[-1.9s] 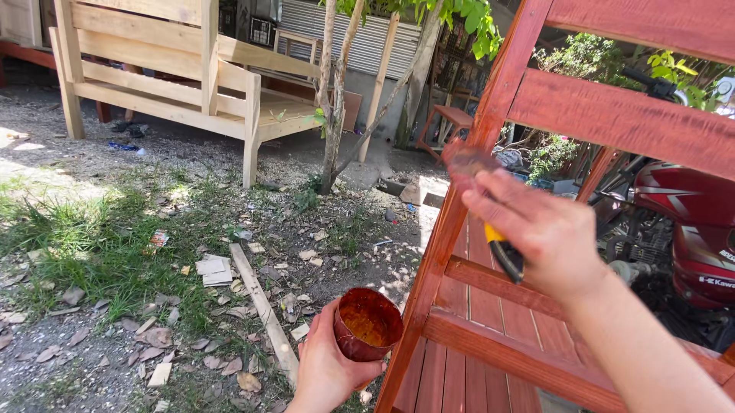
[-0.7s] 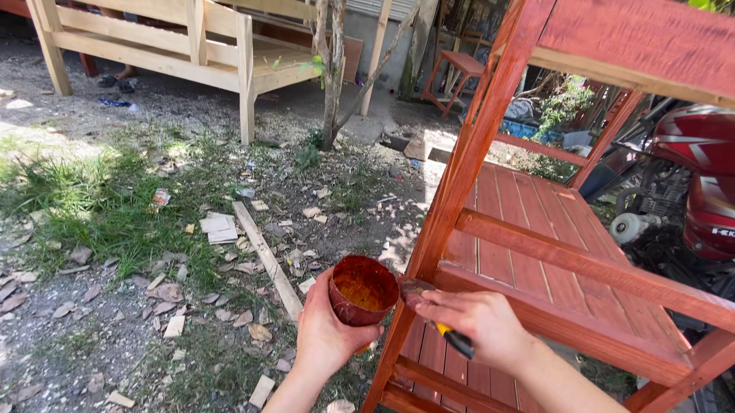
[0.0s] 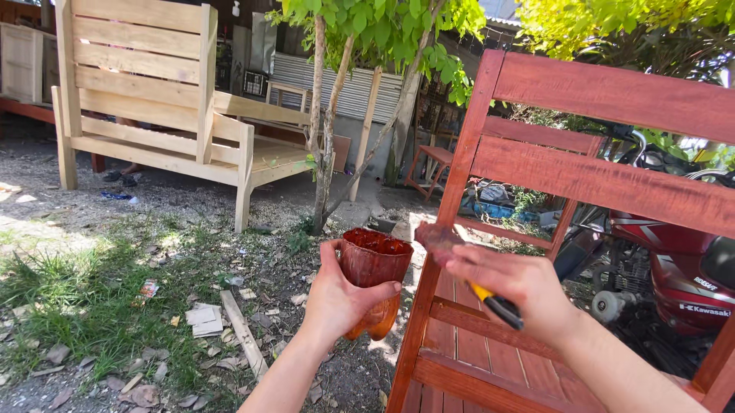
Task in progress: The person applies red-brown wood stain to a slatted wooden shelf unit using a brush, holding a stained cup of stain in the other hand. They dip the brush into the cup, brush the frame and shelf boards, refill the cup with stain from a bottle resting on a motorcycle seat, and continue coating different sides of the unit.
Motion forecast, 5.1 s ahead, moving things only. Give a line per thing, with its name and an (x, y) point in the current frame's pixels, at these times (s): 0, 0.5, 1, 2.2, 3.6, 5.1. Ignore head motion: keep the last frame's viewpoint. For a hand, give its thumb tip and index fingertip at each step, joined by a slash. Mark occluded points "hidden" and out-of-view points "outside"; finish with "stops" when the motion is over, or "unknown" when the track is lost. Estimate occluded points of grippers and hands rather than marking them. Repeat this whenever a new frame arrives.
red-stained plastic cup: (372, 279) (396, 281) (423, 323) (407, 328) outside outside
paintbrush with yellow and black handle: (469, 275) (521, 191) (578, 224) (493, 359) outside outside
left hand: (397, 288)/(346, 246) (419, 288)/(366, 243) (456, 332)/(390, 273) (434, 349)/(373, 285) outside outside
right hand: (485, 280)/(454, 253) (525, 202)/(515, 176) (567, 236)/(575, 210) (504, 379)/(484, 349) outside outside

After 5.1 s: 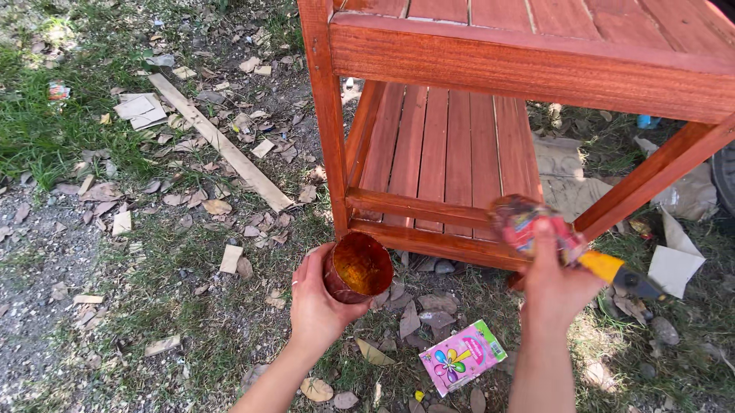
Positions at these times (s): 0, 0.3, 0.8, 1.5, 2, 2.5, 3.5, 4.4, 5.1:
red-stained plastic cup: (357, 268) (332, 267) (305, 255) (330, 247) (293, 237) (256, 231) (253, 221) (246, 231) (280, 233)
paintbrush with yellow and black handle: (571, 250) (510, 222) (570, 226) (542, 206) (373, 224) (376, 233) (366, 204) (335, 225) (482, 197)
left hand: (368, 301)/(334, 245) (345, 302)/(308, 245) (322, 285)/(279, 232) (346, 276)/(303, 228) (314, 261)/(263, 222) (278, 256)/(230, 218) (277, 249)/(224, 210) (271, 259)/(214, 216) (304, 259)/(252, 218)
right hand: (544, 229)/(557, 229) (486, 199)/(503, 217) (545, 206)/(560, 219) (518, 196)/(546, 224) (359, 208)/(367, 197) (380, 231)/(356, 213) (361, 203)/(341, 181) (329, 223)/(326, 197) (469, 180)/(500, 172)

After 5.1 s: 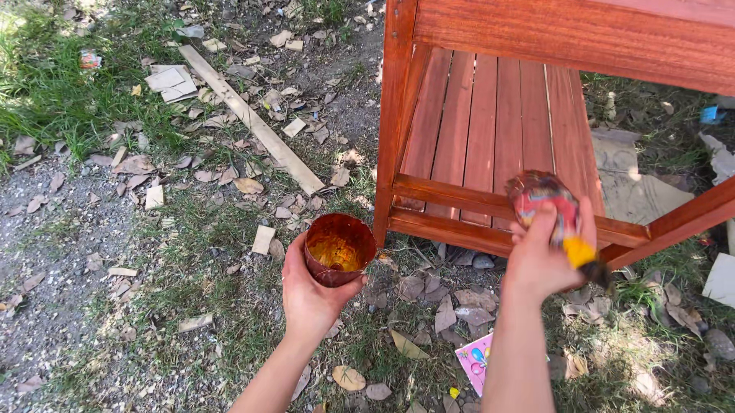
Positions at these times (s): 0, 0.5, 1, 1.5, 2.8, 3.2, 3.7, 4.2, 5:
red-stained plastic cup: (339, 250) (348, 251) (342, 248) (335, 245) (330, 242) (314, 236) (309, 233) (332, 245) (378, 274)
paintbrush with yellow and black handle: (560, 227) (580, 250) (534, 256) (512, 278) (521, 285) (396, 263) (417, 240) (421, 302) (409, 286)
left hand: (363, 279)/(310, 233) (373, 282)/(320, 233) (368, 277)/(310, 231) (363, 273)/(306, 227) (357, 270)/(298, 226) (343, 259)/(282, 220) (336, 258)/(277, 220) (344, 273)/(306, 225) (383, 286)/(369, 248)
right hand: (548, 208)/(583, 200) (567, 229)/(588, 218) (517, 244)/(543, 222) (483, 254)/(502, 232) (507, 265)/(531, 248) (383, 253)/(396, 230) (403, 235)/(415, 215) (423, 287)/(425, 272) (392, 292)/(403, 264)

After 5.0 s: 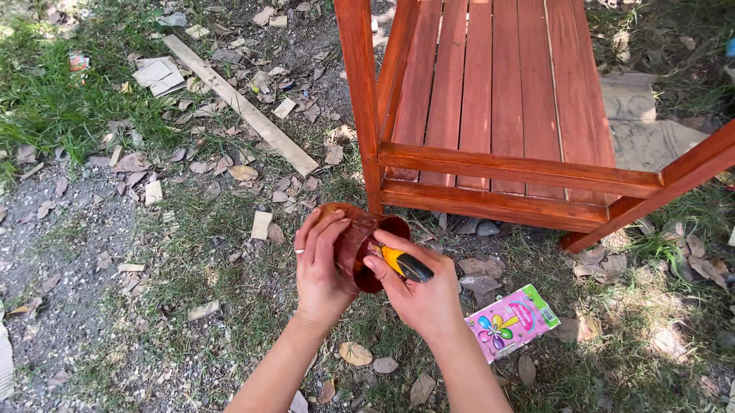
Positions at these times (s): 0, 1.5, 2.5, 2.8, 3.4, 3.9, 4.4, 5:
red-stained plastic cup: (358, 245) (352, 249) (326, 240) (318, 235) (391, 251) (402, 239) (401, 225) (313, 217)
paintbrush with yellow and black handle: (385, 254) (466, 272) (451, 250) (454, 253) (527, 264) (647, 282) (608, 270) (436, 228)
left hand: (366, 257)/(345, 221) (362, 280)/(326, 236) (348, 265)/(297, 233) (340, 261)/(290, 231) (418, 284)/(370, 239) (430, 269)/(381, 226) (430, 258)/(377, 213) (343, 241)/(287, 206)
right hand: (368, 261)/(378, 233) (454, 265)/(473, 240) (448, 244)/(467, 229) (447, 250)/(456, 236) (524, 261)/(536, 247) (636, 272)/(652, 262) (601, 262)/(616, 248) (427, 222)/(450, 201)

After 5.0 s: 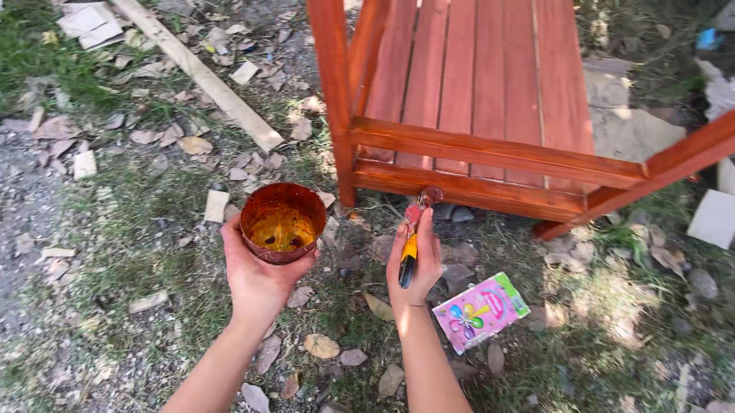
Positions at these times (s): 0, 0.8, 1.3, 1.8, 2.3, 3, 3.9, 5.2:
red-stained plastic cup: (283, 224) (243, 217) (261, 216) (261, 224) (314, 226) (284, 213) (265, 233) (277, 225)
paintbrush with yellow and black handle: (413, 235) (400, 248) (388, 188) (382, 192) (549, 243) (454, 242) (355, 236) (368, 242)
left hand: (316, 250)/(254, 212) (281, 243)/(212, 206) (296, 245)/(229, 206) (293, 255)/(227, 214) (341, 265)/(278, 214) (318, 243)/(251, 198) (300, 266)/(227, 218) (311, 260)/(240, 214)
right hand: (404, 228)/(429, 208) (386, 245)/(402, 222) (379, 181)/(395, 166) (375, 186)/(388, 171) (546, 235)/(561, 221) (451, 236)/(457, 216) (348, 239)/(341, 214) (371, 244)/(361, 221)

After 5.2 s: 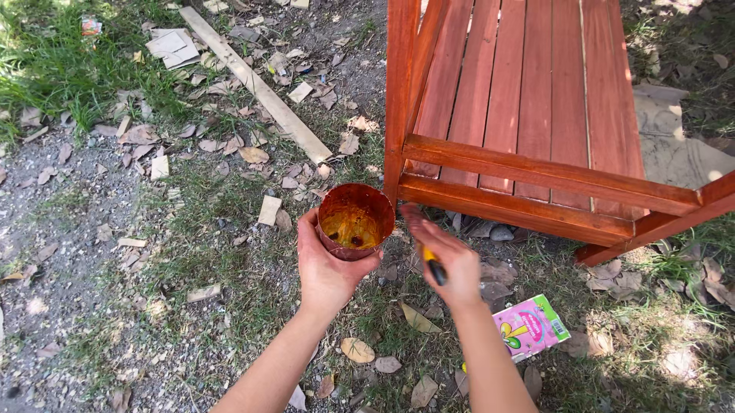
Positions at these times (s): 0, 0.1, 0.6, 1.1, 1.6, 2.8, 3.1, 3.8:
red-stained plastic cup: (355, 221) (357, 223) (365, 223) (417, 235) (463, 239) (601, 235) (662, 197) hidden
paintbrush with yellow and black handle: (424, 244) (421, 233) (444, 235) (566, 272) (679, 300) (707, 294) (688, 252) hidden
left hand: (380, 252)/(326, 210) (384, 253)/(330, 210) (387, 254)/(337, 209) (433, 268)/(391, 217) (481, 272)/(440, 217) (613, 278)/(587, 208) (693, 243)/(641, 166) unknown
right hand: (426, 246)/(420, 226) (420, 244)/(415, 220) (437, 231)/(436, 211) (563, 269)/(564, 250) (670, 292)/(689, 296) (717, 294)/(730, 292) (690, 240)/(698, 248) unknown

